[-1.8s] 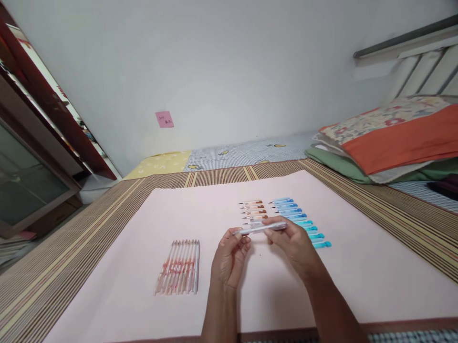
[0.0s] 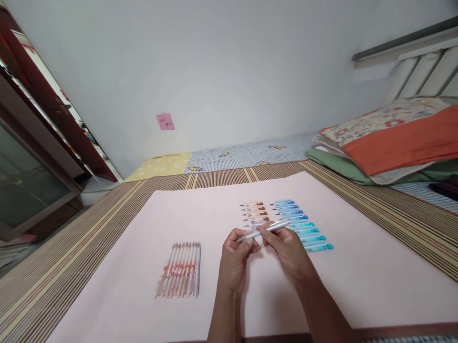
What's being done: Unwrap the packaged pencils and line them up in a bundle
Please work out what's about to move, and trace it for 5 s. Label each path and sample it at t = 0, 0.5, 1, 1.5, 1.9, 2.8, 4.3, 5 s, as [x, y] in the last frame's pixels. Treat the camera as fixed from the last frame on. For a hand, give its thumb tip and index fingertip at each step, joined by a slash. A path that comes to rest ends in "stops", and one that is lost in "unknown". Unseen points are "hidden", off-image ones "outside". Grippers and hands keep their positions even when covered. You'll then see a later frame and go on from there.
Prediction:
white mechanical pencil: [263, 232] [260, 231] [259, 230] [248, 231] [246, 231] [238, 254] [198, 273] [201, 270]
left hand: [253, 238]/[251, 239] [251, 237]/[249, 240] [248, 234]/[248, 238] [232, 230]/[233, 232] [232, 230]/[231, 232] [235, 230]/[232, 240] [150, 249]/[149, 248] [161, 244]/[159, 244]
right hand: [260, 228]/[260, 233] [259, 229]/[257, 231] [257, 230]/[253, 225] [262, 224]/[247, 224] [273, 220]/[249, 222] [238, 254]/[243, 255] [208, 302]/[197, 282] [203, 300]/[195, 289]

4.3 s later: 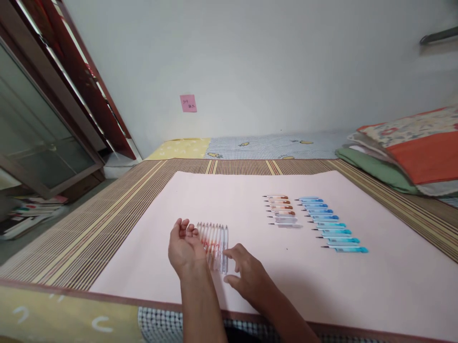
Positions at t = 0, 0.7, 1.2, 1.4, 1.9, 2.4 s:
left hand: [182, 221]/[180, 221] [192, 219]/[190, 219] [205, 214]/[203, 213] [223, 211]/[222, 210] [247, 216]/[248, 215] [253, 217]/[252, 217]
right hand: [233, 278]/[222, 259] [227, 275]/[220, 264] [249, 256]/[241, 248] [290, 224]/[283, 222] [292, 221]/[286, 223] [299, 226]/[288, 223]

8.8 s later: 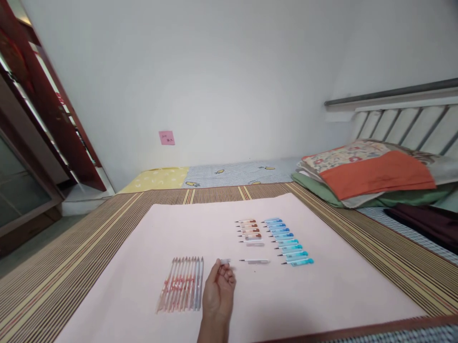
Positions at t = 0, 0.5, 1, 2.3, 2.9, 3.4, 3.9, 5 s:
thin white pencil refill with dark tip: [252, 260] [252, 260] [252, 260] [281, 233] [258, 241] [258, 242] [260, 242] [250, 244]
short translucent pencil grip tip: [223, 261] [225, 234] [227, 251] [232, 249] [235, 249] stops
left hand: [221, 261]/[222, 264] [221, 235]/[222, 238] [223, 251]/[223, 253] [226, 251]/[226, 253] [231, 252]/[230, 253] [233, 252]/[233, 254] [233, 251]/[232, 253] [239, 250]/[235, 248]

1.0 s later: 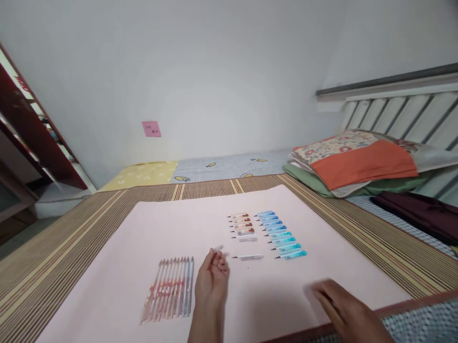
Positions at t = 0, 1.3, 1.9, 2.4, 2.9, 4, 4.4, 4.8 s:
thin white pencil refill with dark tip: [245, 256] [273, 228] [249, 238] [250, 238] [251, 238] [241, 241] [241, 242] [227, 240]
short translucent pencil grip tip: [218, 249] [222, 247] [226, 247] [229, 248] [229, 247] [227, 249] [226, 249] [220, 245]
left hand: [213, 249]/[213, 251] [217, 249]/[217, 251] [221, 250]/[220, 251] [224, 250]/[223, 252] [224, 248]/[223, 251] [230, 248]/[226, 245] [229, 247]/[226, 247] [219, 247]/[220, 249]
right hand: [300, 278]/[298, 278] [274, 227]/[274, 228] [259, 230]/[257, 235] [259, 230]/[258, 236] [259, 231]/[258, 237] [251, 237]/[247, 237] [250, 237]/[248, 242] [259, 262]/[258, 264]

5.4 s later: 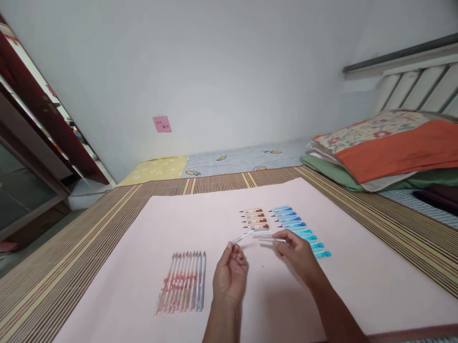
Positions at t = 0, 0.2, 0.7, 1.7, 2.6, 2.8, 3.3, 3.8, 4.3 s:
thin white pencil refill with dark tip: [244, 236] [249, 237] [251, 239] [249, 244] hidden hidden hidden hidden hidden
short translucent pencil grip tip: [234, 242] [236, 244] [237, 243] [239, 246] [241, 247] [242, 245] [242, 247] [243, 248] [247, 249]
left hand: [232, 244]/[232, 246] [234, 244]/[234, 247] [236, 245]/[235, 247] [243, 246]/[239, 236] [245, 249]/[239, 237] [240, 243]/[242, 244] [242, 244]/[242, 244] [244, 246]/[243, 246] [248, 246]/[247, 247]
right hand: [274, 241]/[275, 240] [279, 236]/[278, 233] [282, 236]/[280, 234] [270, 242]/[268, 240] [270, 239]/[269, 240] [269, 240]/[268, 240] [268, 239]/[267, 241] [268, 238]/[267, 243] [261, 246]/[259, 244]

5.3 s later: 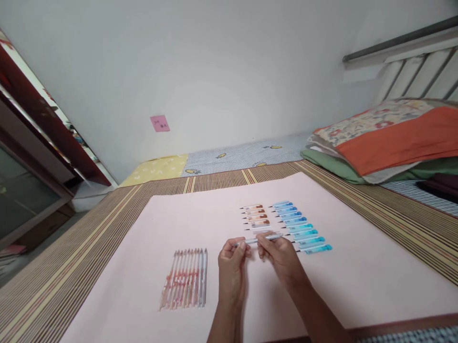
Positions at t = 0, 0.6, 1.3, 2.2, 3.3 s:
translucent white pencil barrel: [267, 238] [257, 240] [260, 240] [252, 267] [209, 286]
short translucent pencil grip tip: [244, 243] [233, 239] [234, 240] [233, 242] [209, 258]
left hand: [246, 242]/[244, 240] [234, 237]/[234, 238] [234, 238]/[234, 239] [238, 239]/[238, 248] [161, 246]/[161, 244]
right hand: [258, 235]/[259, 246] [270, 233]/[252, 237] [277, 231]/[254, 233] [245, 260]/[249, 260] [216, 308]/[210, 282]

